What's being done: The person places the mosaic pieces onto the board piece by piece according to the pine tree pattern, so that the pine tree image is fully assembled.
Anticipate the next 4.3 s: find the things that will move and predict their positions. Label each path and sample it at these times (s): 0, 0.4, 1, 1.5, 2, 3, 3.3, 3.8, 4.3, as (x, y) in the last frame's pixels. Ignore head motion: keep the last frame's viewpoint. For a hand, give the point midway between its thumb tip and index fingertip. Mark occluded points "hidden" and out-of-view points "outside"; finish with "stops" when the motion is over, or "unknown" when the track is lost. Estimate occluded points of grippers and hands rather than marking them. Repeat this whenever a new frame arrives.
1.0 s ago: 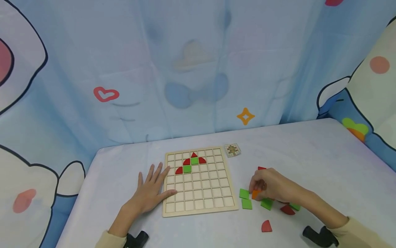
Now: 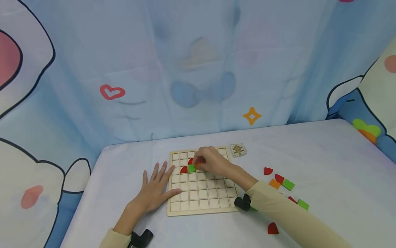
green square tile: (250, 194) (250, 194) (250, 194) (250, 194) (250, 194) (252, 193) (252, 193) (227, 174) (209, 167)
right hand: (207, 165) (207, 165) (207, 165) (209, 166) (238, 180) (258, 193) (259, 192) (235, 171) (217, 165)

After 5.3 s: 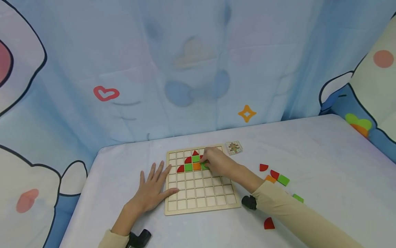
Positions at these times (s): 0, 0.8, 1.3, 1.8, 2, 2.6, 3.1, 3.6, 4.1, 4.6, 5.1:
red quarter-circle tile: (264, 167) (264, 167) (264, 167) (264, 167) (265, 168) (256, 170) (245, 167) (217, 161) (213, 163) (213, 165) (213, 166)
right hand: (213, 163) (235, 162) (268, 168) (270, 168) (270, 169) (264, 170) (252, 168) (227, 163) (221, 162) stops

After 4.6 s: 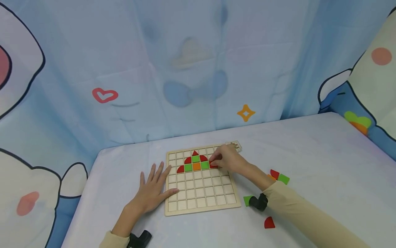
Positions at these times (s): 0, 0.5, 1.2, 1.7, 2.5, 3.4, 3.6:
red quarter-circle tile: (274, 174) (274, 174) (274, 174) (274, 174) (274, 171) (261, 169) (235, 166)
right hand: (221, 162) (221, 161) (233, 160) (277, 175) (281, 171) (267, 170) (244, 167)

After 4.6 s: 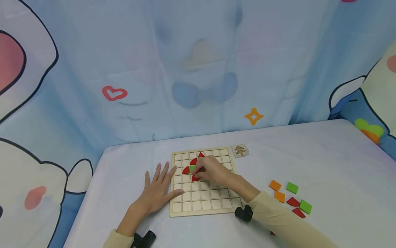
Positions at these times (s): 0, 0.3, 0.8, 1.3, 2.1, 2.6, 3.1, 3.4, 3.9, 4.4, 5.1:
green square tile: (292, 187) (292, 187) (292, 187) (292, 187) (293, 187) (293, 186) (293, 186) (287, 184) (221, 172) (203, 174) (203, 178)
right hand: (205, 175) (205, 175) (204, 176) (205, 176) (272, 187) (298, 185) (300, 185) (293, 183) (231, 170) (213, 172) (211, 174)

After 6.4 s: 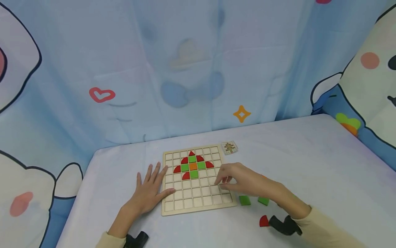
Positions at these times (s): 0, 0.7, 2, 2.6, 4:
red quarter-circle tile: (264, 221) (263, 220) (232, 193) (205, 171) (202, 174)
right hand: (228, 186) (268, 223) (239, 197) (213, 171) (210, 169)

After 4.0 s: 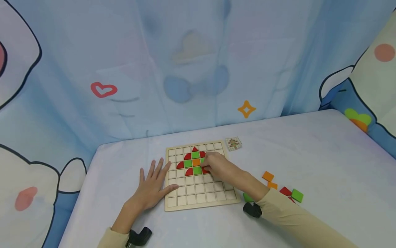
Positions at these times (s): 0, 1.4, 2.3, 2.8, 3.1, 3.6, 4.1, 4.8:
red quarter-circle tile: (285, 192) (285, 192) (283, 190) (282, 189) (282, 187) (254, 173) (189, 177) (180, 182)
right hand: (214, 166) (265, 184) (288, 189) (289, 188) (289, 187) (259, 176) (199, 174) (189, 177)

